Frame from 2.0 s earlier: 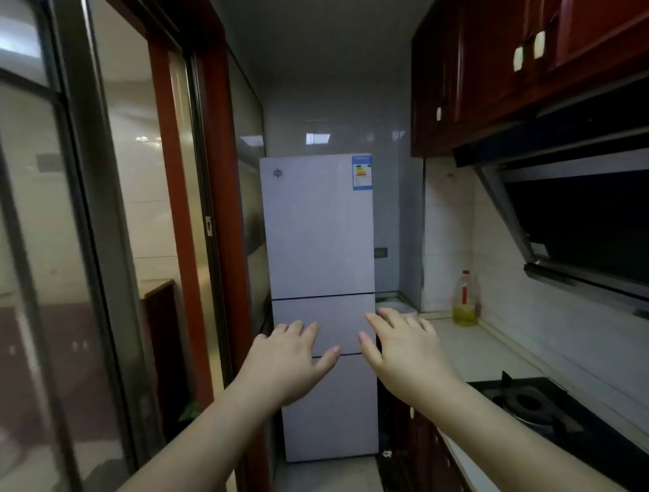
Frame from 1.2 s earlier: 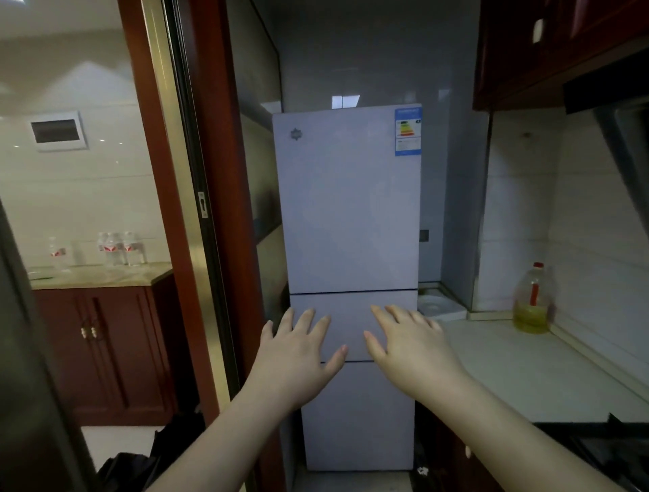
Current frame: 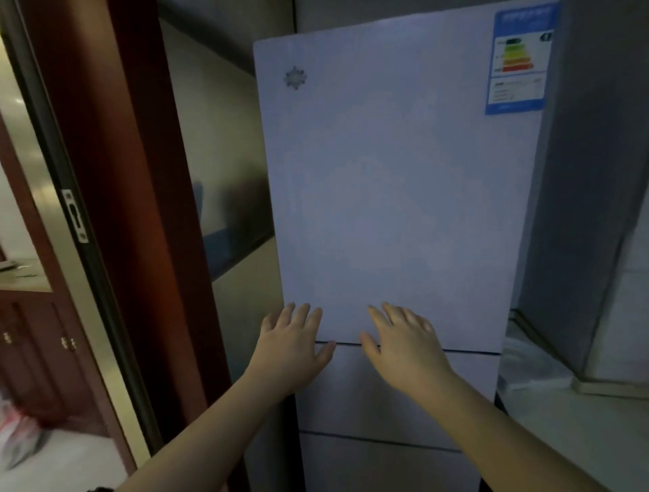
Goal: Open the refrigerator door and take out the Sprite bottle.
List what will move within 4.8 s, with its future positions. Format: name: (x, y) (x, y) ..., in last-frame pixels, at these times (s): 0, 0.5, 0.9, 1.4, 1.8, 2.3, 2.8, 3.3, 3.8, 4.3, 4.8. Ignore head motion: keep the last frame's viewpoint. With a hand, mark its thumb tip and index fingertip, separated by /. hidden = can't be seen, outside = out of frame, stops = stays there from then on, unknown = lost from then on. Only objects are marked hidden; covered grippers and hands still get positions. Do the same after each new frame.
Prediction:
white upper refrigerator door: (396, 193) (396, 193) (396, 193) (390, 181) (393, 180) (384, 185) (384, 199) (392, 225) (434, 245) (500, 242) (608, 245)
left hand: (334, 337)/(318, 300) (315, 312)/(303, 289) (296, 286)/(286, 280) (300, 276)/(289, 278) (294, 277)/(289, 281) (273, 284)/(272, 267) (279, 317)/(282, 311) (277, 370)/(278, 364) (289, 421)/(307, 396) (358, 451)/(375, 410) (379, 456)/(398, 407)
right hand: (363, 328)/(369, 296) (336, 302)/(341, 276) (323, 289)/(328, 267) (328, 289)/(337, 275) (309, 290)/(316, 273) (268, 280)/(261, 261) (270, 303)/(268, 289) (271, 339)/(279, 327) (318, 395)/(317, 381) (430, 490)/(431, 442) outside/(576, 467)

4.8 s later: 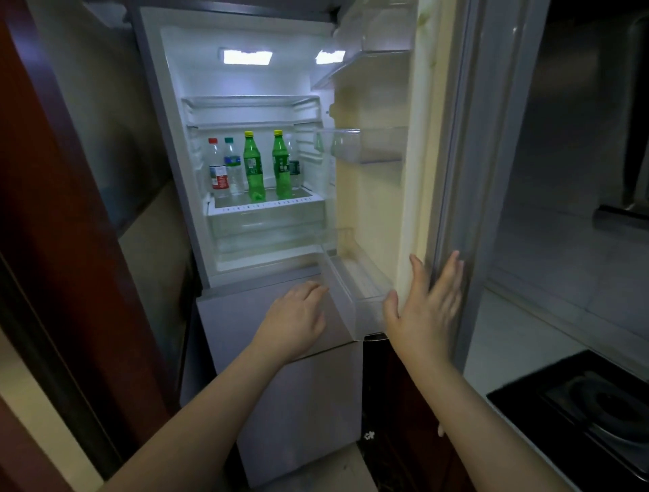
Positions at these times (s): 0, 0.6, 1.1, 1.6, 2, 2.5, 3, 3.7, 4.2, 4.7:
white upper refrigerator door: (411, 172) (392, 169) stops
green Sprite bottle with yellow cap: (253, 167) (253, 167) (253, 167) (253, 167) (253, 167) (253, 167) (254, 167) (255, 171) (265, 177) (280, 190)
left hand: (322, 311)/(326, 281) (297, 264)/(295, 240) (277, 220)/(268, 206) (268, 203)/(260, 191) (260, 185)/(253, 176) (261, 163)/(237, 152) (264, 161)/(247, 159) (265, 163)/(251, 160) (280, 168)/(264, 162) (294, 181)/(279, 173)
right hand: (397, 294)/(418, 258) (323, 239)/(329, 218) (294, 202)/(297, 188) (280, 191)/(283, 180) (264, 188)/(266, 176) (260, 185)/(262, 172) (265, 187)/(268, 175) (275, 193)/(269, 200) (272, 211)/(265, 211) (288, 228)/(282, 227)

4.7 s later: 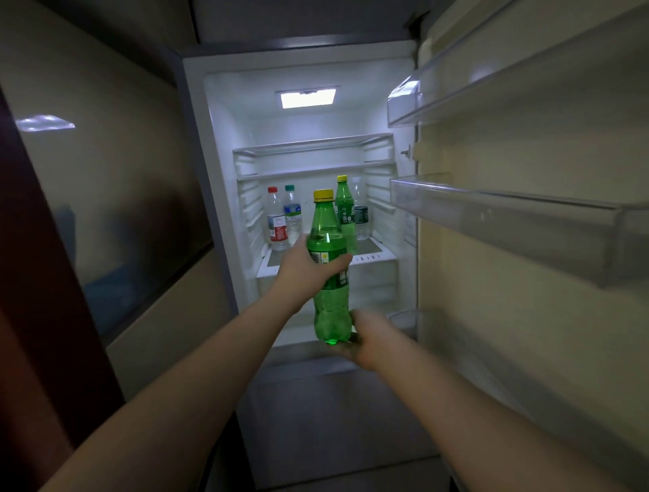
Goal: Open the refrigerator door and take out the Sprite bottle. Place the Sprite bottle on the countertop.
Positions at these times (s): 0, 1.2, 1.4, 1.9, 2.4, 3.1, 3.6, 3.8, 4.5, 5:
green Sprite bottle with yellow cap: (330, 268) outside hidden hidden hidden hidden hidden hidden hidden hidden

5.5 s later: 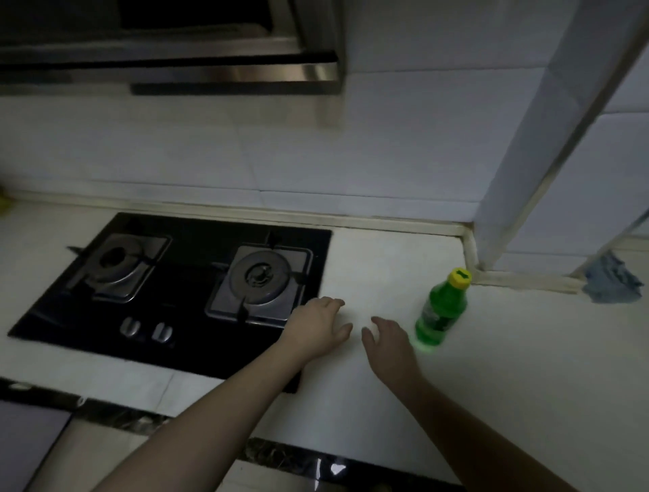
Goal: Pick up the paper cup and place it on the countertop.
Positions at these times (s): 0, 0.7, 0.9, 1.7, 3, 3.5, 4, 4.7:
left hand: (350, 322)/(341, 298) (65, 399)/(51, 362) outside outside unknown
right hand: (365, 328)/(373, 316) (110, 373)/(122, 338) outside/(13, 363) outside outside unknown

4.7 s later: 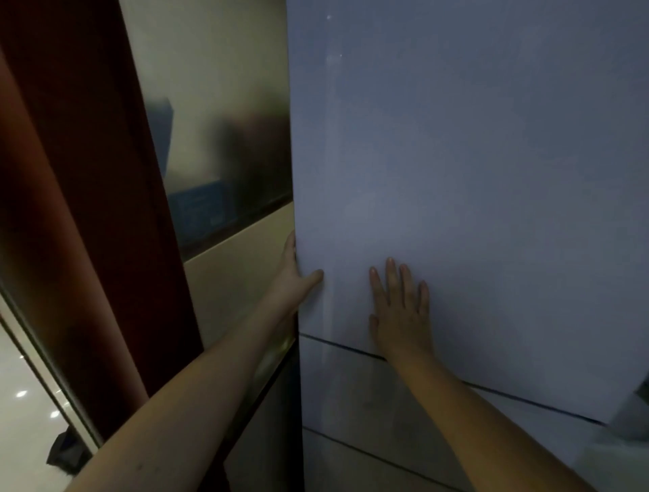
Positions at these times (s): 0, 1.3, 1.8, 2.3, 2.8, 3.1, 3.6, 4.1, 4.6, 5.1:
white upper refrigerator door: (461, 188) (469, 217) (469, 217) (469, 217) hidden hidden hidden hidden hidden hidden
left hand: (327, 269)/(299, 230) (323, 436)/(326, 380) outside unknown
right hand: (377, 326)/(378, 271) (363, 460)/(390, 405) outside unknown

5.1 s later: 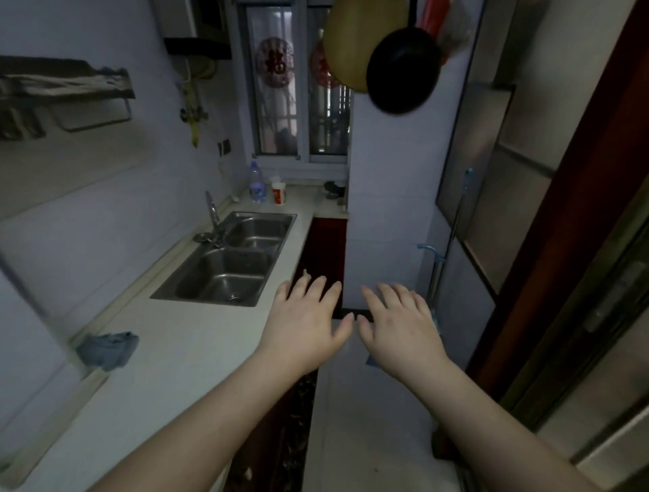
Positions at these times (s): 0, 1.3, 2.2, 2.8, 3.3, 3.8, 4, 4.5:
red and white paper cup: (279, 194) (279, 194) (279, 194) (279, 194) (279, 194) (278, 192) (279, 192) (272, 176)
left hand: (352, 310)/(340, 274) (344, 203)/(336, 193) (307, 180)/(299, 179) (291, 178)/(284, 171) (282, 180)/(273, 178) (278, 187)/(270, 186) (277, 190)/(269, 187) (263, 186)/(267, 191)
right hand: (360, 312)/(366, 285) (358, 200)/(357, 197) (313, 180)/(311, 174) (295, 173)/(292, 167) (281, 183)/(282, 174) (275, 190)/(277, 179) (275, 190)/(276, 179) (272, 176)/(269, 161)

